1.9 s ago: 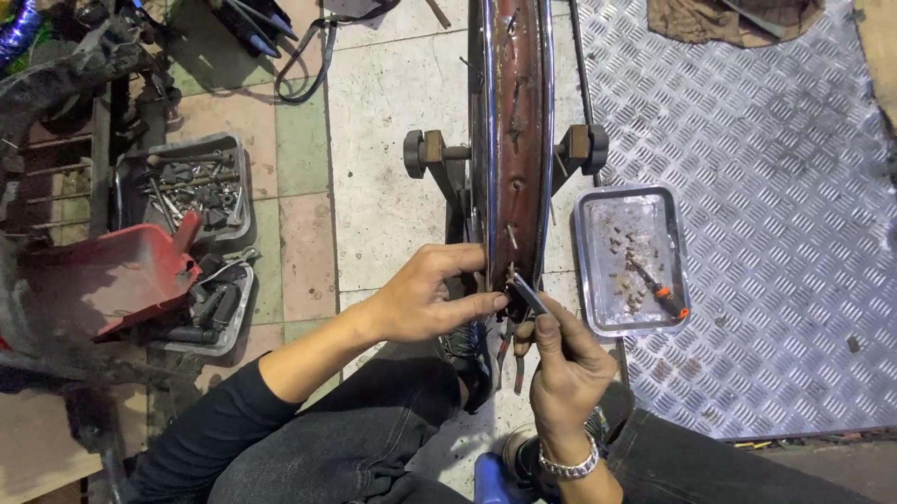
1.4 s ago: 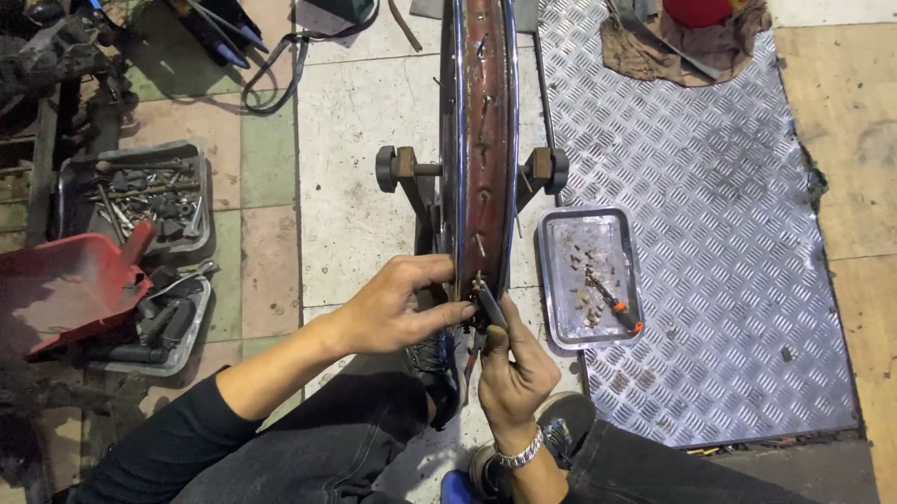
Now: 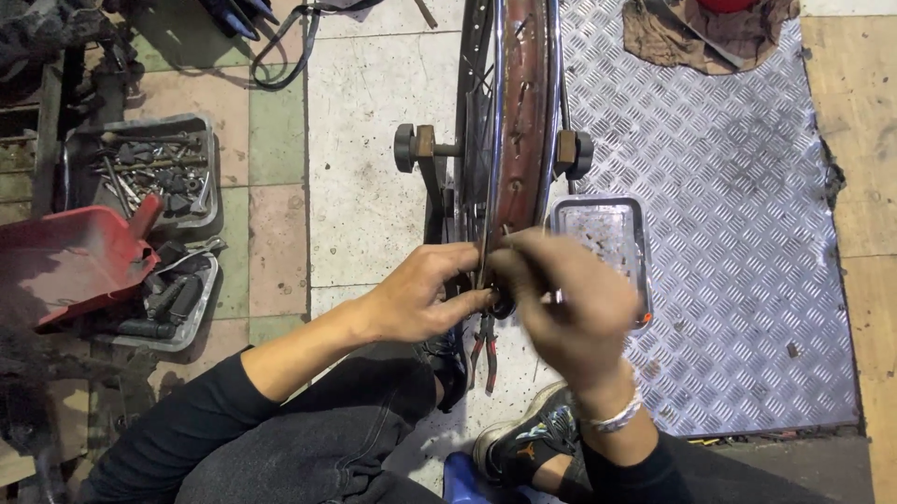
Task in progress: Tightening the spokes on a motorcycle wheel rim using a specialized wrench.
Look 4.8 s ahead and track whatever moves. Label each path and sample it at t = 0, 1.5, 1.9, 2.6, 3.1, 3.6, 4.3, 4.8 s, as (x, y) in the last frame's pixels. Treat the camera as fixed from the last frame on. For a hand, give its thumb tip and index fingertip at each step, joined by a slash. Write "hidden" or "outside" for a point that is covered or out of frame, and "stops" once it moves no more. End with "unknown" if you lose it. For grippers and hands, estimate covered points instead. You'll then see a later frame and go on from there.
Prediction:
spoked motorcycle wheel with rusty chrome rim: (513, 143) (513, 149) (514, 142) (510, 145) (536, 158) (509, 165) (549, 153) (540, 158)
small silver spoke wrench: hidden (538, 285) (541, 286) hidden hidden (492, 294) (501, 263) (499, 264)
left hand: (501, 292)/(513, 279) (492, 288)/(496, 279) (499, 292)/(487, 291) (474, 298)/(481, 286) (448, 314)/(473, 237) (470, 286)/(479, 285) (478, 263)/(491, 257) (473, 263)/(495, 256)
right hand: (498, 251)/(505, 246) (579, 296)/(575, 300) (572, 302)/(574, 304) (436, 286)/(417, 267) (468, 283)/(472, 277) (536, 287)/(529, 263) (561, 253)/(504, 281) (558, 251)/(499, 279)

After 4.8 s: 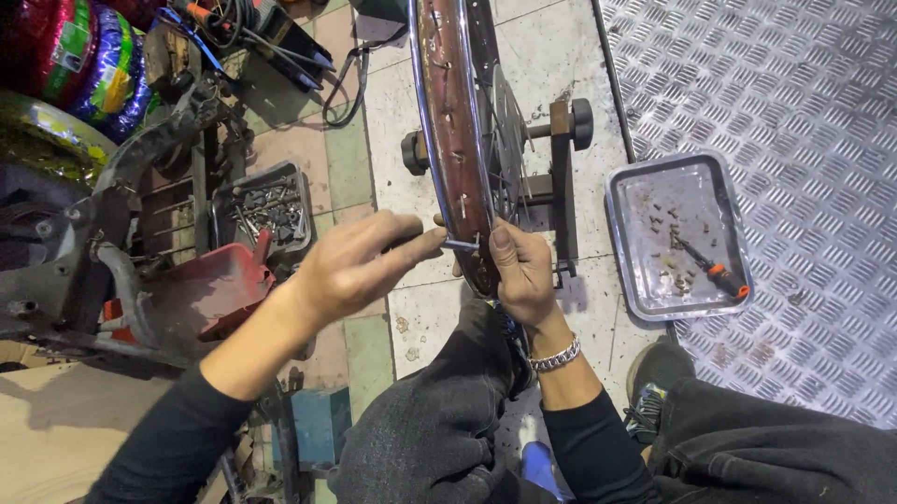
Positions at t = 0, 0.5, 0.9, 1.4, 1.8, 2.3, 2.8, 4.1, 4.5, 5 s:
small silver spoke wrench: (451, 244) (450, 253) (468, 264) (487, 274) (473, 265) (453, 252) (464, 268) hidden (450, 251) (452, 274)
left hand: (428, 246)/(444, 237) (438, 261)/(438, 247) (474, 277)/(460, 279) (499, 304)/(516, 287) (516, 250)/(511, 236) (429, 243)/(428, 247) (464, 287)/(447, 276) (505, 258)/(520, 242) (424, 243)/(422, 240) (448, 307)/(440, 304)
right hand: (496, 224)/(455, 257) (494, 216)/(454, 246) (498, 214)/(454, 247) (512, 215)/(459, 251) (512, 251)/(488, 277) (496, 237)/(460, 231) (493, 234)/(460, 219) (500, 237)/(475, 252) (500, 234)/(467, 243) (497, 231)/(464, 240)

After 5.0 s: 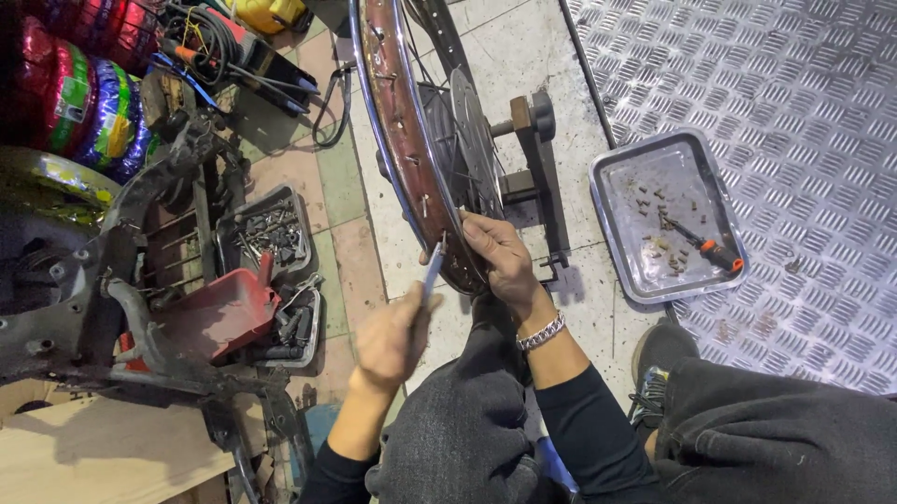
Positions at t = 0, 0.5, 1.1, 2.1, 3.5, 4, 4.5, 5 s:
spoked motorcycle wheel with rusty chrome rim: (423, 143) (425, 141) (424, 143) (426, 149) (431, 156) (468, 148) (431, 121) (433, 144)
small silver spoke wrench: (433, 272) (463, 261) (419, 257) hidden hidden hidden hidden hidden
left hand: (433, 304)/(424, 301) (492, 300)/(505, 278) (403, 269)/(399, 268) (446, 263)/(433, 248) (449, 253)/(425, 248) (457, 253)/(439, 269) (467, 277)/(462, 296) (472, 282)/(493, 299)
right hand: (460, 223)/(430, 234) (458, 217)/(433, 241) (458, 222)/(431, 240) (460, 223)/(429, 229) (457, 213)/(441, 245) (467, 223)/(430, 217) (485, 253)/(455, 244) (494, 271)/(478, 252)

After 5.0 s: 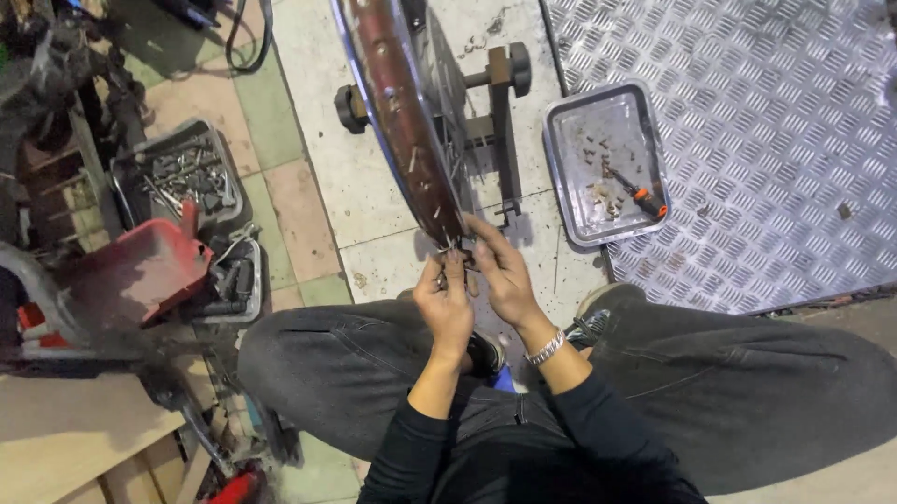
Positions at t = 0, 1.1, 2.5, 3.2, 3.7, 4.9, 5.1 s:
left hand: (453, 250)/(472, 264) (428, 251)/(424, 236) (432, 252)/(423, 240) stops
right hand: (479, 242)/(459, 220) (425, 222)/(440, 245) (420, 228)/(428, 243) (422, 230)/(428, 242) (430, 231)/(439, 249) (427, 233)/(441, 242) (424, 232)/(437, 250)

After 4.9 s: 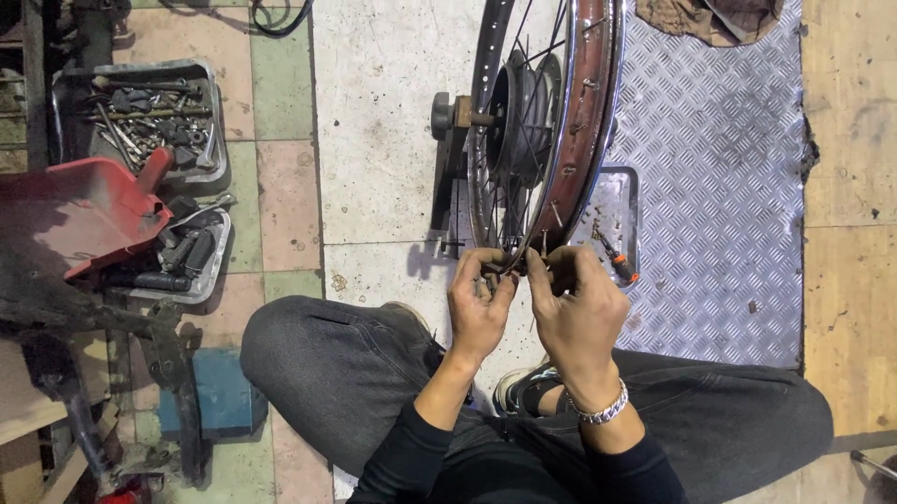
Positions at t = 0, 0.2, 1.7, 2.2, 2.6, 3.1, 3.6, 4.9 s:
right hand: (533, 254)/(548, 265) (536, 252)/(538, 272) (543, 252)/(537, 275) (539, 252)/(525, 278) (530, 252)/(531, 271) (528, 255)/(539, 266) (535, 255)/(542, 272) (535, 251)/(531, 270)

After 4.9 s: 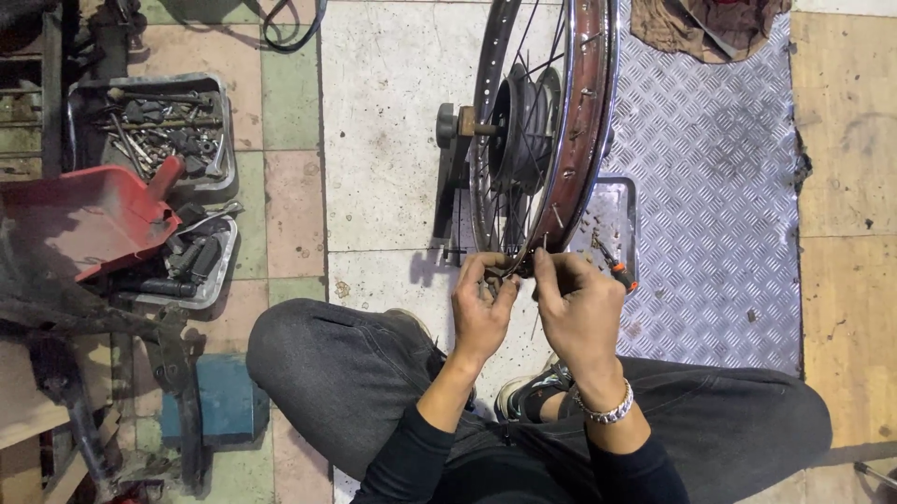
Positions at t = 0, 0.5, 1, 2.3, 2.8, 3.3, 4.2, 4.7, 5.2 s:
spoked motorcycle wheel with rusty chrome rim: (544, 127) (543, 128) (542, 128) (542, 131) (544, 133) (543, 133) (545, 152) stops
left hand: (515, 277)/(508, 265) (513, 276)/(508, 263) (515, 278)/(509, 265) (515, 280)/(506, 265) (514, 279)/(507, 266) (516, 281)/(507, 266) (520, 279)/(512, 270) (526, 288)/(533, 274) (540, 289)/(535, 283)
right hand: (538, 253)/(534, 271) (532, 257)/(533, 273) (536, 258)/(546, 267) (539, 260)/(548, 274) (532, 260)/(536, 275) (559, 273)/(565, 285) (556, 283)/(552, 260) (545, 281)/(537, 257) (549, 275)/(529, 257)

